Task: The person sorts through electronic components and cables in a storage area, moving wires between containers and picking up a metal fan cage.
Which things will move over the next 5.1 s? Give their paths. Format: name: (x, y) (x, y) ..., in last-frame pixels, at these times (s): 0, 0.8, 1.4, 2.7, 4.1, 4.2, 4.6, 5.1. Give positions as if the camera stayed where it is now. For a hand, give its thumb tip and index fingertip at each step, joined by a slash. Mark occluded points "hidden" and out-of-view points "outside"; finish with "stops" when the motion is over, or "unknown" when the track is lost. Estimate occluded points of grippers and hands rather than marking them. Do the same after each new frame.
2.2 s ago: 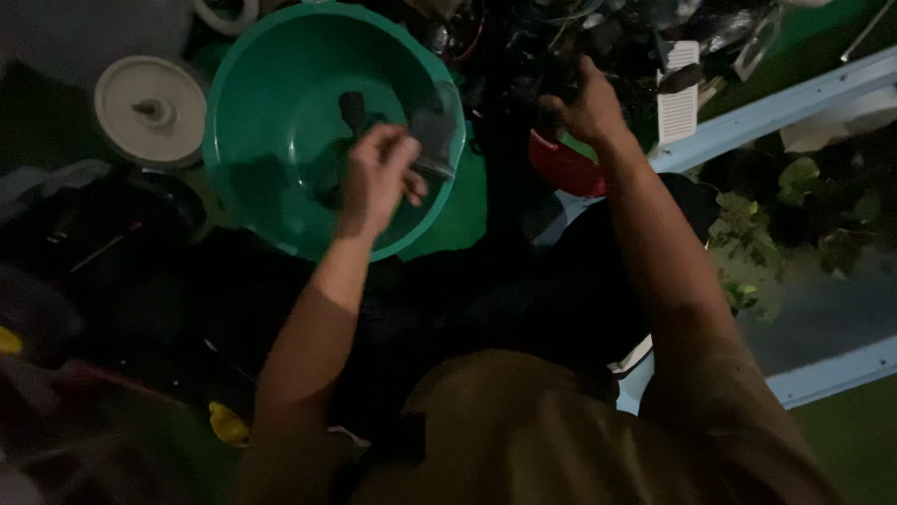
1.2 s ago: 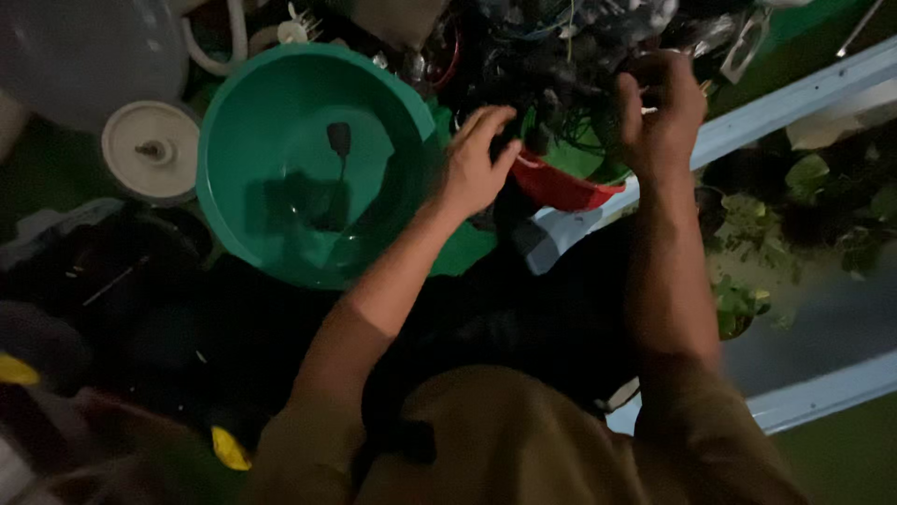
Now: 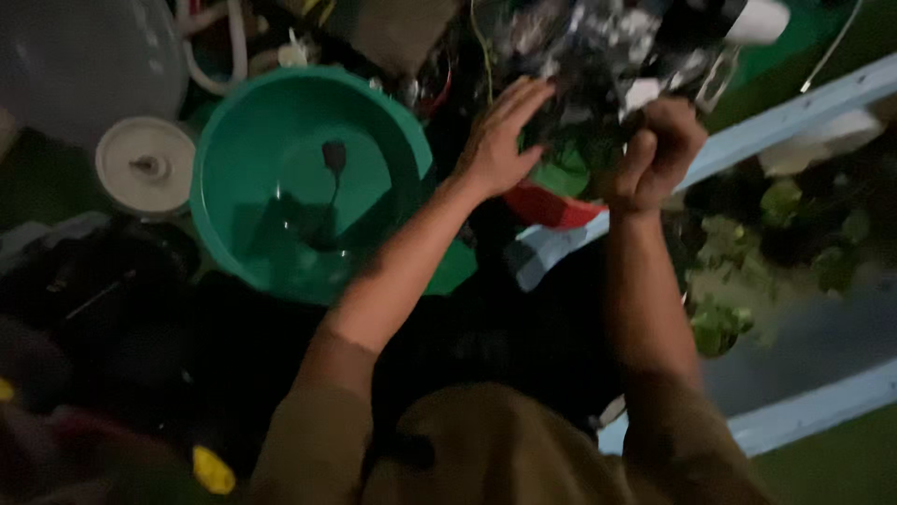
black plug with bundled cord: (582, 101) (523, 141) (506, 138) (306, 148) stops
black power adapter with cord: hidden hidden hidden hidden (520, 121) (527, 115) (517, 135) (482, 105)
left hand: (542, 144)/(552, 86) (531, 169)/(520, 109) (493, 157)/(480, 96) (387, 176)/(389, 159) (343, 193)/(338, 190) (352, 181)/(344, 179) (488, 141)/(484, 125) (476, 134)/(463, 99)
right hand: (646, 143)/(651, 120) (657, 92)/(652, 87) (670, 77)/(666, 52) (541, 128)/(550, 115) (510, 120)/(524, 122) (512, 117)/(520, 119) (518, 104)/(517, 114) (470, 172)/(465, 159)

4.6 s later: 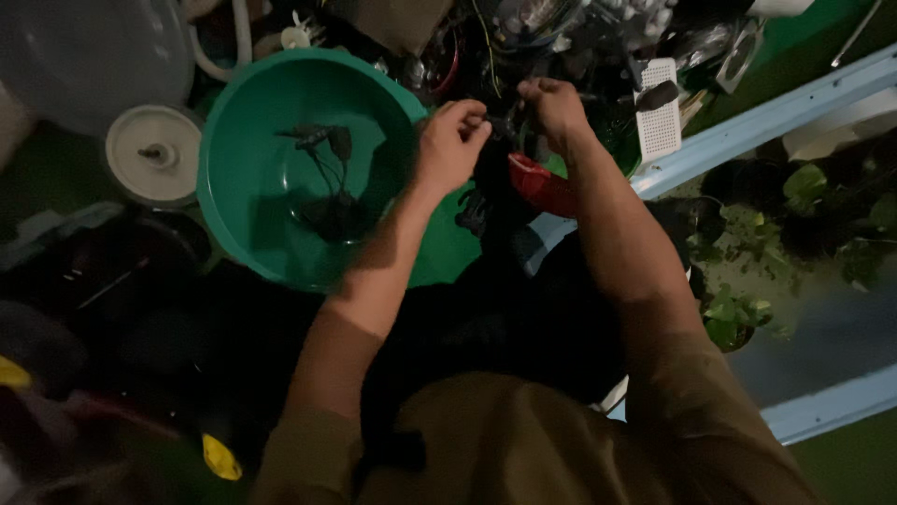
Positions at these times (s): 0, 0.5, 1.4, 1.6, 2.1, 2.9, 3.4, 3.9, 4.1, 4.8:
black power adapter with cord: (519, 119) (478, 86) (356, 147) (381, 144) stops
black power adapter with cord: hidden hidden hidden (559, 90) (582, 99) (324, 200) (355, 165) stops
black charger with cord: hidden hidden hidden hidden hidden hidden (583, 68) (607, 50) (591, 60) (325, 134)
left hand: (486, 126)/(483, 109) (473, 118)/(460, 81) (369, 169)/(359, 143) (363, 170)/(359, 151) (488, 130)/(464, 61) (302, 157)/(312, 153) (339, 145)/(320, 128) (510, 126)/(500, 79) (530, 120)/(518, 65) (336, 164)/(337, 149)
right hand: (519, 87)/(519, 97) (467, 158)/(461, 144) (518, 116)/(538, 82) (541, 111)/(553, 96) (623, 82)/(595, 91) (596, 82)/(601, 68) (557, 84)/(583, 64) (588, 64)/(622, 23) (578, 77)/(606, 27) (593, 83)/(608, 64)

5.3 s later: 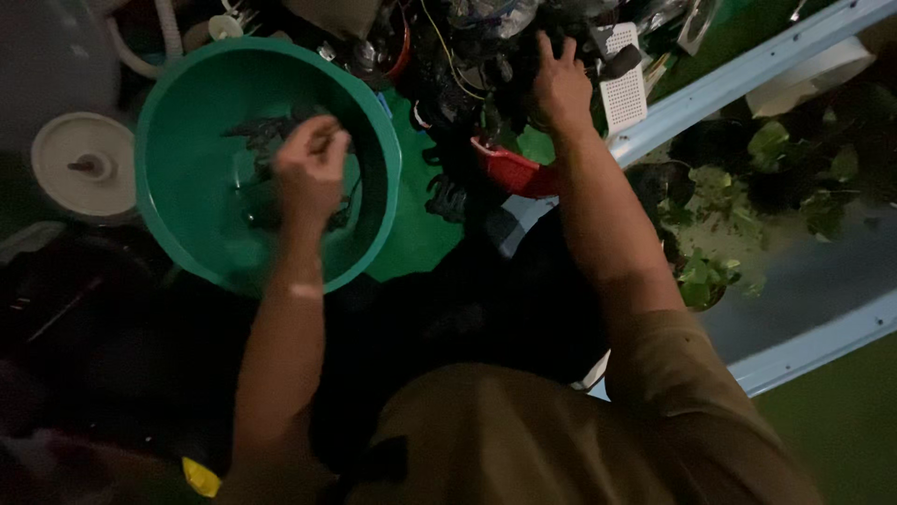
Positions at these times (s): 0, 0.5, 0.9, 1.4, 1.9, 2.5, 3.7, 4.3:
tangled black adapter cables: hidden (556, 75) (561, 62) (477, 109) (277, 154) (296, 150) stops
oblong black adapter: (619, 62) hidden hidden hidden hidden (683, 25) (354, 166) (290, 136)
left hand: (338, 136)/(335, 125) (463, 127)/(460, 96) (507, 97)/(493, 39) (465, 120)/(445, 77) (251, 194)/(243, 197) (258, 173)/(250, 177) (315, 161)/(319, 144) (303, 135)/(281, 120)
right hand: (541, 80)/(544, 30) (550, 68)/(558, 44) (607, 23)/(577, 32) (550, 64)/(528, 90) (333, 165)/(320, 144) (658, 23)/(667, 16) (369, 176)/(369, 140) (571, 57)/(579, 42)

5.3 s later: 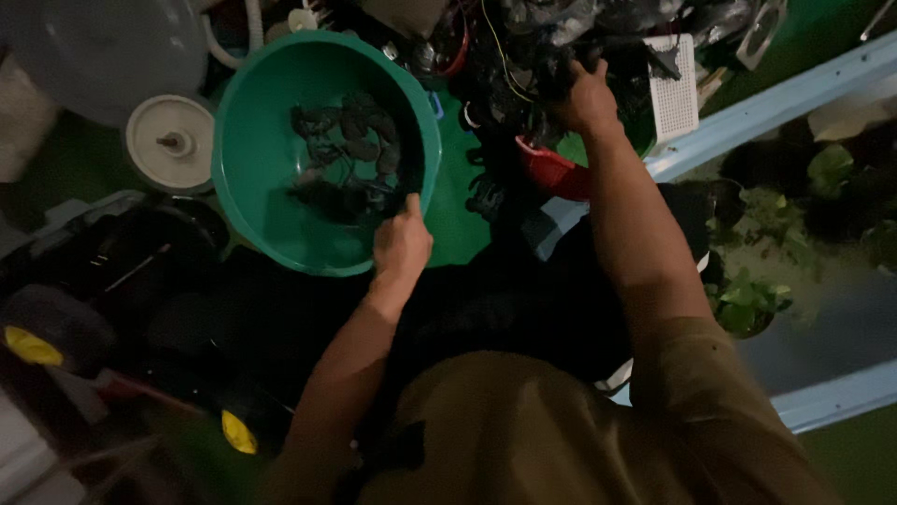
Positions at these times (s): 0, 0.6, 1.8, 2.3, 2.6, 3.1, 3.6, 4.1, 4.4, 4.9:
green plastic basin: (327, 153) (308, 130) (347, 154) stops
black adapter with wound cable: (563, 67) (565, 71) (580, 53) (368, 116) (380, 117) (380, 117) (380, 117) (380, 117) (380, 117) hidden
tangle of black wires: hidden hidden hidden hidden hidden (573, 95) (583, 91) (589, 64) (609, 47) (487, 107)
left hand: (416, 224)/(411, 203) (381, 230)/(382, 208) (441, 241)/(429, 216) (393, 223)/(362, 197) (393, 193)/(367, 169) (473, 169)/(462, 139) (499, 169)/(492, 139) (504, 164)/(498, 135) (522, 145)/(513, 108) (452, 119)/(445, 78)
right hand: (552, 102)/(570, 64) (551, 91)/(570, 58) (599, 41)/(582, 27) (369, 104)/(365, 102) (460, 120)/(455, 113) (558, 108)/(580, 85) (580, 87)/(593, 85) (603, 52)/(621, 34) (716, 35)/(716, 19) (531, 96)/(526, 89)

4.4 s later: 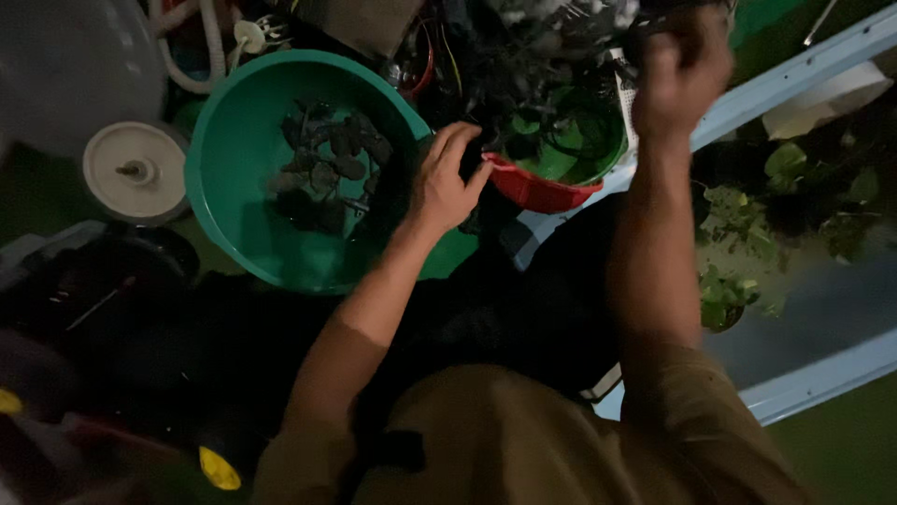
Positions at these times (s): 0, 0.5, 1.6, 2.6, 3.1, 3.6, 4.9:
tangle of black wires: (561, 63) (448, 125) (304, 150) (304, 150) (304, 150) hidden hidden
small black corded plug: hidden hidden hidden (500, 123) (444, 132) (366, 184) (324, 166)
thin black cable: hidden hidden hidden hidden hidden (470, 127) (421, 135)
left hand: (489, 157)/(477, 122) (416, 136)/(407, 95) (406, 161)/(406, 143) (327, 167)/(322, 168) (421, 152)/(425, 118) (361, 181)/(357, 167) (413, 185)/(424, 162)
right hand: (663, 46)/(663, 30) (493, 110)/(489, 103) (537, 65)/(543, 64) (495, 130)/(513, 129) (475, 133)/(474, 119) (473, 140)/(467, 118) (459, 103)/(457, 116)

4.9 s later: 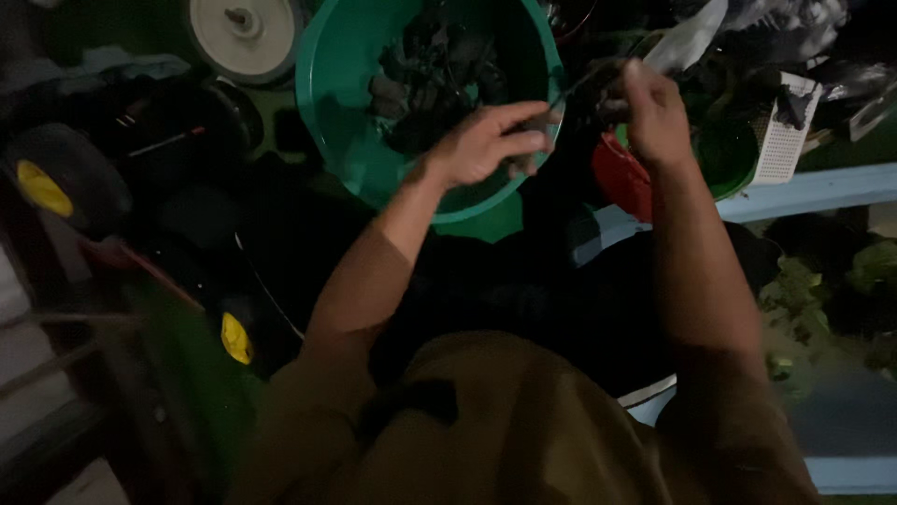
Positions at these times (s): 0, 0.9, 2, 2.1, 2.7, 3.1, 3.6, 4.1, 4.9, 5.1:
thin black cable: (572, 93) (470, 65) (470, 65) (470, 65) hidden hidden hidden hidden hidden hidden
black charger with bundled cable: hidden hidden (663, 76) (667, 75) (725, 74) (706, 77) (616, 110) (468, 111) (490, 70) (490, 70)
left hand: (539, 142)/(555, 122) (422, 71)/(386, 38) (611, 148)/(614, 123) (610, 148)/(614, 123) (635, 130)/(642, 75) (649, 141)/(664, 60) (617, 100)/(625, 65) (461, 81)/(472, 84) (578, 137)/(584, 101) (597, 154)/(604, 121)
right hand: (619, 73)/(607, 87) (712, 101)/(718, 88) (664, 99)/(682, 61) (664, 93)/(689, 58) (759, 80)/(778, 52) (767, 84)/(752, 64) (785, 69)/(750, 41) (626, 98)/(631, 73) (670, 123)/(694, 78) (681, 102)/(684, 69)

